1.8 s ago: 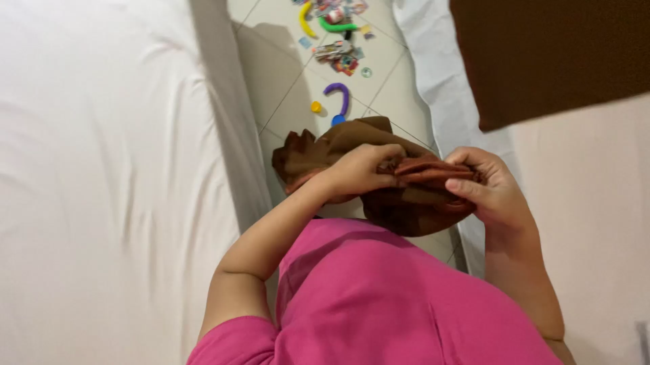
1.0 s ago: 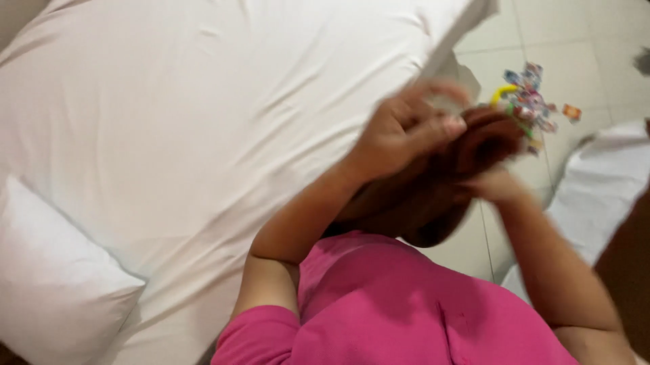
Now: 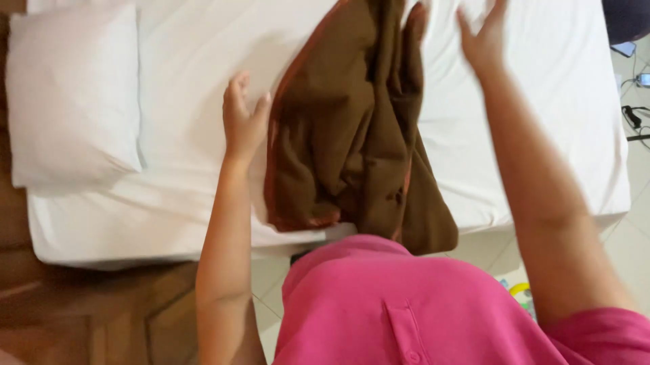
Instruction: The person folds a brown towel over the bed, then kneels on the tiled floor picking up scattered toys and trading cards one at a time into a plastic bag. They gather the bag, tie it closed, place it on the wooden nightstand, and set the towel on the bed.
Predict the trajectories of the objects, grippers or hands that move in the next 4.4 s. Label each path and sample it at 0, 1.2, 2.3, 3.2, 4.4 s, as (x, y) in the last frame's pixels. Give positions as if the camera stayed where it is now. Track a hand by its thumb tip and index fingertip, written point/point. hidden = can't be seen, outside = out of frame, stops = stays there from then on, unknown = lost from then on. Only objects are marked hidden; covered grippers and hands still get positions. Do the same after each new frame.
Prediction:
brown towel: (350, 137) (346, 139) (384, 100) stops
left hand: (266, 94)/(247, 75) (340, 203)/(337, 196) outside/(184, 360) outside outside
right hand: (465, 14)/outside (392, 183)/(396, 181) (271, 252)/(261, 245) (23, 326)/(16, 301) outside

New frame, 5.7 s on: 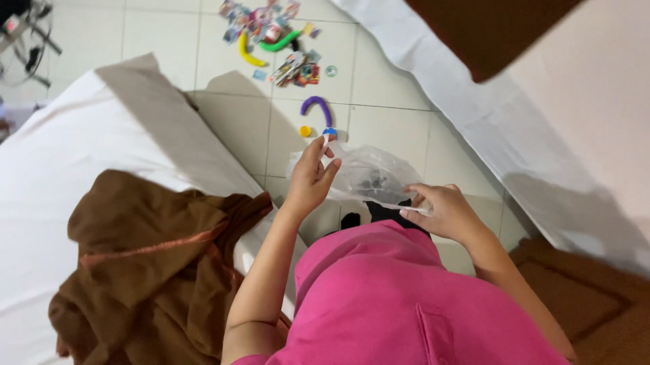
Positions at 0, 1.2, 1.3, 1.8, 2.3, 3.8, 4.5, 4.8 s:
clear plastic bag: (368, 177) (284, 12) (288, 17) (294, 30) (282, 45) (268, 55) (259, 55) (257, 56)
small yellow-lidded jar: (306, 131) (306, 131) (306, 131) (305, 132) (291, 46) hidden hidden hidden
round blue toy: (330, 134) (330, 134) (330, 134) (330, 134) (330, 134) (274, 64) (257, 65) (257, 66)
purple pop tube: (318, 101) (318, 101) (318, 101) (318, 101) (318, 101) (318, 101) (325, 53) (277, 38)
left hand: (337, 163)/(327, 137) (257, 15)/outside (263, 18)/(255, 2) (279, 23)/(274, 7) (280, 41)/(278, 32) (265, 49)/(262, 41) (245, 45)/(247, 41) (249, 45)/(251, 41)
right hand: (403, 211)/(405, 194) (332, 121)/(329, 109) (330, 133)/(315, 122) (307, 139)/(304, 138) (288, 51)/(294, 38) (277, 65)/(281, 47) (333, 60)/(333, 55) (295, 43)/(291, 30)

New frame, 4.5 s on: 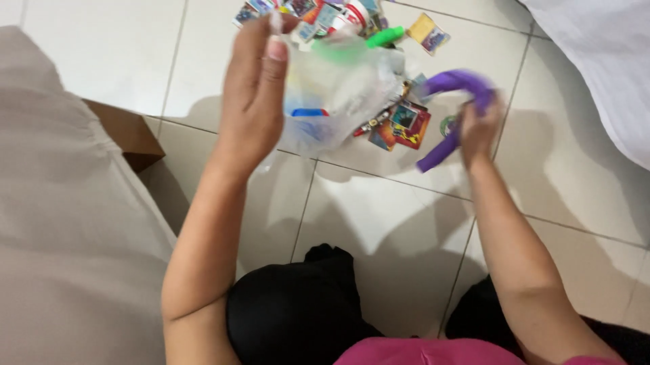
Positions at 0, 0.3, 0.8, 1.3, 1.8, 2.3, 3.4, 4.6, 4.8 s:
clear plastic bag: (330, 96) (326, 100) (235, 91) (192, 48) (242, 56) (296, 87) (254, 87) (227, 118) (251, 123)
round blue toy: (309, 122) (304, 124) (245, 101) (170, 74) hidden hidden hidden hidden hidden
purple pop tube: (475, 89) (409, 39) (225, 54) (123, 29) (176, 35) (281, 71) (224, 88) hidden hidden
white and silver toy gun: (381, 115) (381, 115) (381, 115) (363, 113) outside (331, 29) (248, 13) (250, 26) (232, 95)
white glue bottle with red label: (349, 18) (349, 18) (349, 18) (349, 18) (349, 18) (349, 18) (340, 43) hidden hidden
green pop tube: (368, 43) (368, 43) (368, 43) (368, 43) (368, 43) (368, 43) (365, 54) (276, 60) (268, 103)
left hand: (276, 47)/(287, 27) (295, 50)/(300, 29) (154, 47)/(186, 27) (132, 32)/(157, 7) (214, 28)/(226, 8) (296, 53)/(297, 17) (191, 93)/(200, 64) (254, 59)/(257, 24) (204, 83)/(224, 47)
right hand: (470, 100)/(472, 88) (425, 54)/(439, 14) (299, 30)/(289, 15) (367, 148)/(344, 113) outside (319, 72)/(322, 40) (359, 69)/(339, 58) (294, 148)/(264, 97) (294, 156)/(265, 134)

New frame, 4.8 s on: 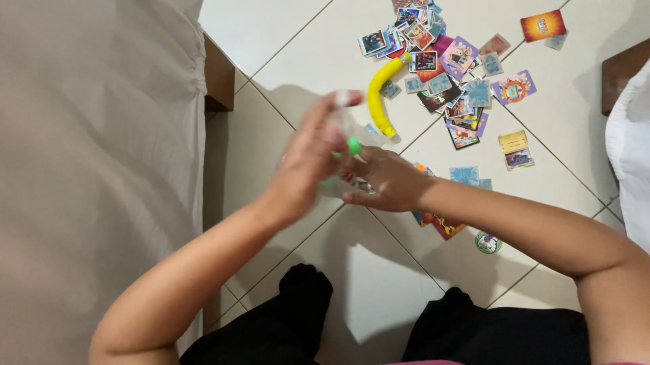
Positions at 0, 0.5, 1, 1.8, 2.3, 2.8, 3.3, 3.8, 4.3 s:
clear plastic bag: (340, 172) (309, 155) (292, 147) (309, 166) (332, 172) (299, 129) (306, 121) (302, 136) (312, 143)
round blue toy: hidden hidden hidden hidden hidden hidden (323, 115) (338, 123) (347, 128)
purple pop tube: hidden hidden (311, 172) hidden hidden (348, 160) (337, 130) (328, 104) (337, 109)
white and silver toy gun: (364, 184) (355, 151) (327, 124) (326, 165) (363, 189) (346, 140) (325, 142) (334, 170) (371, 182)
white glue bottle with red label: hidden (286, 144) (262, 139) hidden hidden (292, 127) (271, 102) (277, 104) (287, 111)
green pop tube: (353, 147) (319, 163) (288, 144) (298, 169) (335, 167) (333, 124) (283, 110) (304, 129) (317, 136)
yellow pop tube: (375, 93) (375, 93) (349, 92) (368, 108) (312, 187) (303, 133) (283, 126) (269, 142) (275, 155)
left hand: (329, 128)/(356, 98) (187, 122)/(256, 111) (179, 120)/(243, 110) (235, 124)/(287, 115) (243, 158)/(303, 133) (131, 70)/(193, 91) (215, 90)/(245, 99) (279, 174)/(263, 169) (401, 143)/(397, 120)
right hand: (344, 196)/(331, 161) (409, 99)/(401, 109) (386, 129)/(377, 108) (467, 122)/(443, 135) (357, 147)/(354, 137) (386, 90)/(375, 92) (373, 95)/(371, 96) (451, 145)/(445, 134) (515, 257)/(516, 258)

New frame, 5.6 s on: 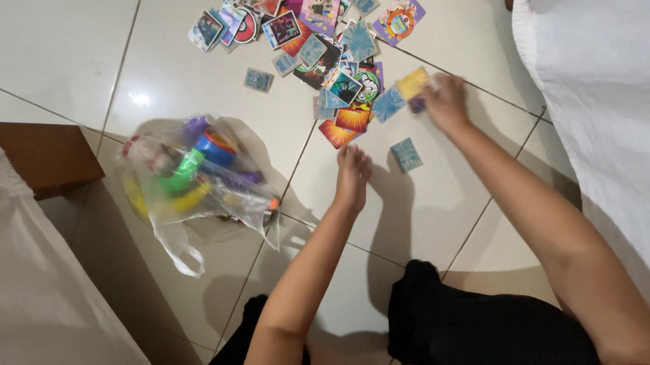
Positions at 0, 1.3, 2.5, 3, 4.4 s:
clear plastic bag: (193, 182) (189, 176) (155, 114) (142, 102) (142, 102)
white and silver toy gun: (249, 208) (249, 208) (152, 59) (170, 51) (170, 51)
green pop tube: (183, 172) (183, 172) (139, 151) (107, 106) (107, 106)
yellow pop tube: (168, 203) (168, 203) (167, 151) hidden (166, 120)
pile of trading cards: (330, 56) (330, 56) (330, 56) (312, 18) (322, 60)
left hand: (352, 148)/(354, 145) (270, 204)/(273, 196) (143, 5)/(134, 7) outside outside
right hand: (425, 89)/(437, 76) (367, 112)/(369, 102) (358, 101)/(358, 95) (337, 111)/(331, 123) outside

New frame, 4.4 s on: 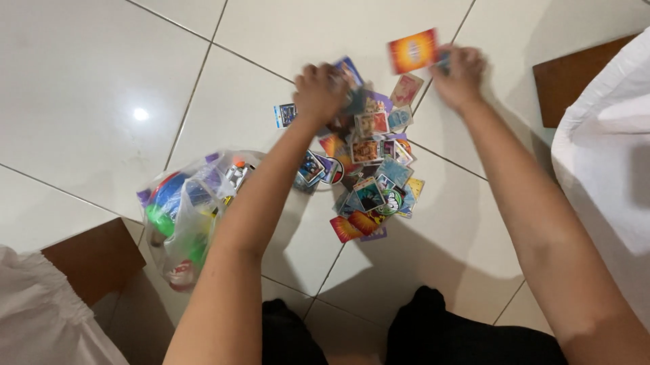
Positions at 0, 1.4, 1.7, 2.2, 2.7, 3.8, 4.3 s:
pile of trading cards: (368, 152) (371, 160) (377, 169) (385, 176) (387, 177) (383, 184) (387, 173)
round green picture disc: (391, 201) (391, 201) (391, 201) (391, 201) (386, 232) hidden hidden
orange starburst card: (413, 51) (330, 132) (338, 139) hidden hidden hidden hidden
left hand: (346, 81)/(328, 68) (320, 165)/(309, 149) (364, 163)/(348, 155) (383, 139)/(361, 123) (366, 179)/(348, 158) (371, 190)/(344, 181) (379, 187)/(361, 171)
right hand: (431, 66)/(446, 46) (415, 126)/(426, 111) (401, 171)/(408, 141) (413, 243)/(427, 227) (415, 191)/(415, 190) (374, 187)/(392, 153) (383, 181)/(383, 168)

